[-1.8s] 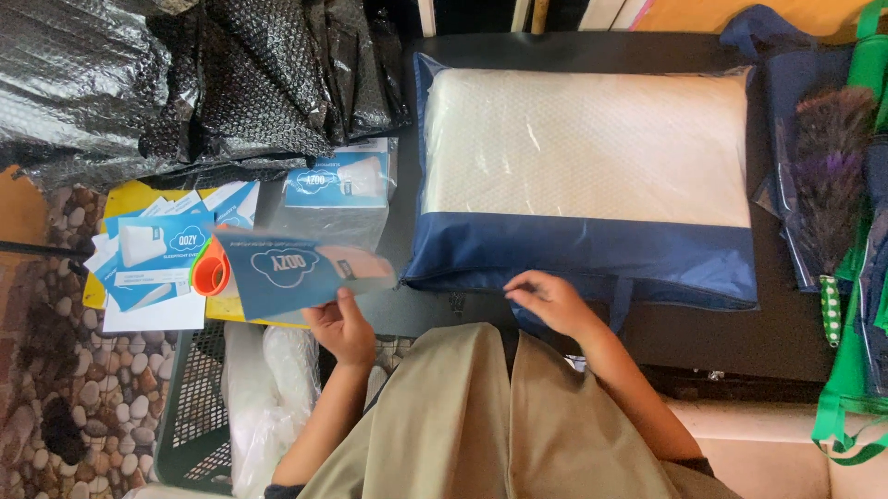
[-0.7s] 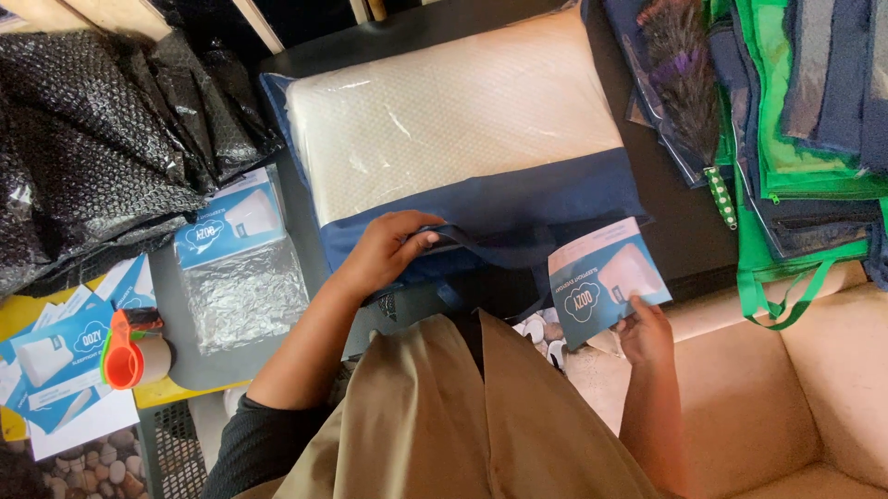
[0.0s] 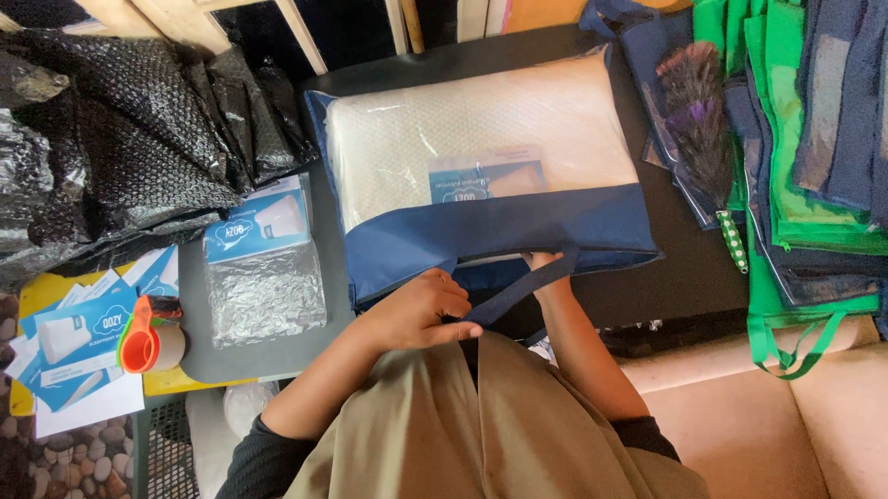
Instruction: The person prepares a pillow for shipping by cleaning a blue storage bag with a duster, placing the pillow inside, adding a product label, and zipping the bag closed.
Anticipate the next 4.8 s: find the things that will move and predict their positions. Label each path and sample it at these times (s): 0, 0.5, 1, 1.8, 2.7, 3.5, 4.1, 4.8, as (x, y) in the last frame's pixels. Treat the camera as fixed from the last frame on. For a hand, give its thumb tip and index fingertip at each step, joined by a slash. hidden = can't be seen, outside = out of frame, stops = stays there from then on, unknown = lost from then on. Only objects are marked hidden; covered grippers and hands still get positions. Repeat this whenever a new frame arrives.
blue and white product label card: (488, 180) (483, 155) (484, 150) (491, 157) stops
feather duster with green handle: (702, 139) (702, 139) (702, 139) (702, 139) (702, 139) (702, 139) (701, 117) (465, 106)
left hand: (479, 328)/(454, 332) (434, 313)/(463, 303) (352, 291)/(347, 275) (365, 299)/(364, 303) (332, 290)/(332, 292) (313, 298)/(310, 298) (320, 316)/(309, 316) (441, 272)/(368, 254)
right hand: (518, 247)/(524, 238) (476, 228)/(488, 206) (476, 224)/(483, 213) (360, 310)/(370, 301) (498, 281)/(504, 285) (668, 259)/(677, 263) (695, 222)/(703, 209) (536, 166)/(531, 149)

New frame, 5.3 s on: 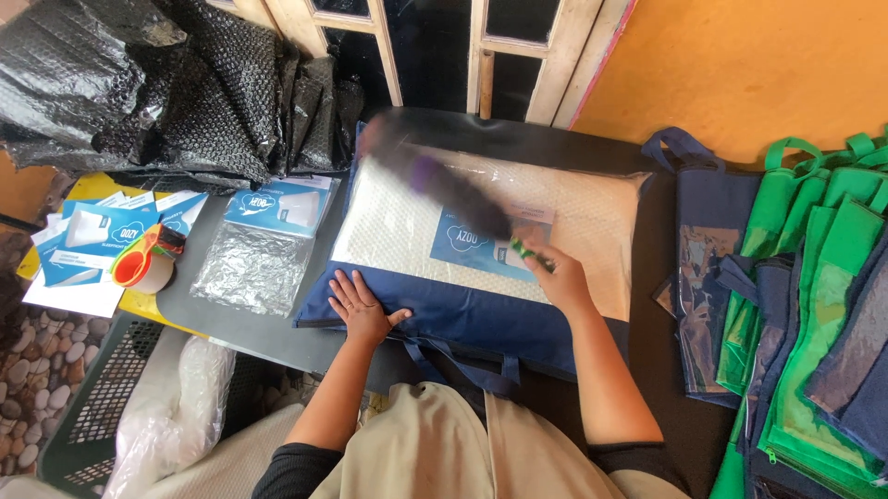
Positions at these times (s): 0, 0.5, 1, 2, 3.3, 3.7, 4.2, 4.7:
feather duster with green handle: (455, 194) (422, 240) (462, 279) (481, 278) (635, 257) (530, 317) (679, 278) (669, 289)
left hand: (410, 316)/(353, 272) (412, 317)/(357, 276) (409, 318)/(356, 271) (409, 315)/(354, 271) (409, 316)/(354, 273) (409, 317)/(354, 272) (387, 315)/(350, 272) (334, 292)/(327, 288)
right hand: (525, 261)/(526, 248) (514, 274)/(512, 263) (579, 309)/(576, 302) (603, 324)/(604, 318) (689, 367)/(689, 360) (655, 383)/(654, 377) (687, 379)/(695, 378) (618, 360)/(622, 362)

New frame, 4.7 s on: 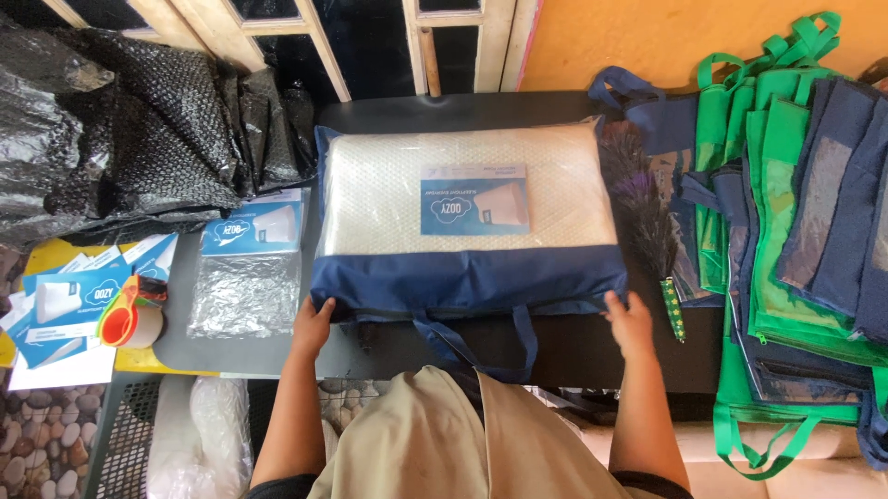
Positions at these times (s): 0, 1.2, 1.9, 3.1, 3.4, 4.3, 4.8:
blue storage bag with white pillow: (468, 219) (459, 228) stops
feather duster with green handle: (644, 215) (644, 215) (587, 131) (406, 174) (414, 200) (431, 254) (449, 200)
left hand: (332, 296)/(324, 296) (335, 287)/(309, 272) (341, 288)/(307, 271) (364, 288)/(310, 265) stops
right hand: (613, 290)/(617, 293) (604, 278)/(628, 266) (609, 252)/(603, 247) (495, 265)/(499, 245) (510, 265)/(510, 249) (561, 300)/(550, 285) (566, 286)/(561, 266)

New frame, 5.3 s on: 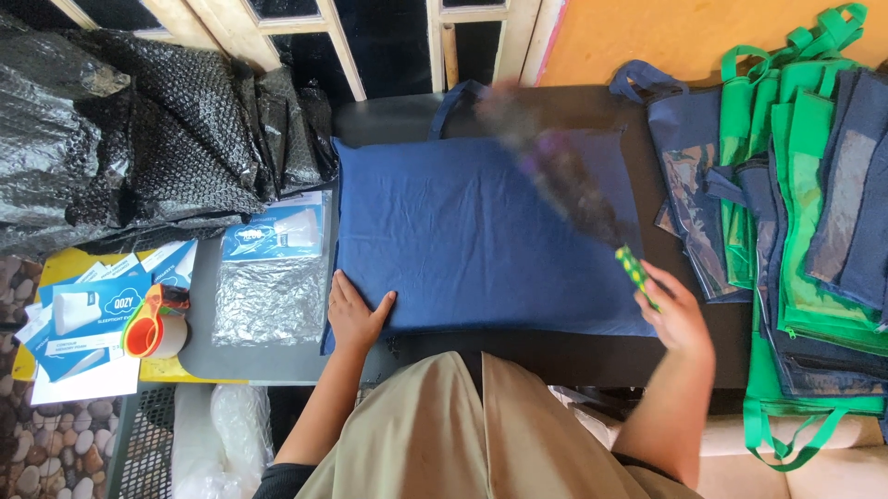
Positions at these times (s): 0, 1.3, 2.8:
blue storage bag with white pillow: (486, 233) (486, 231) (779, 208)
feather duster with green handle: (566, 180) (582, 237) (747, 320)
left hand: (395, 294)/(338, 272) (386, 292)/(336, 271) (622, 297)/(604, 260)
right hand: (645, 285)/(642, 265) (706, 356)/(698, 332) unknown

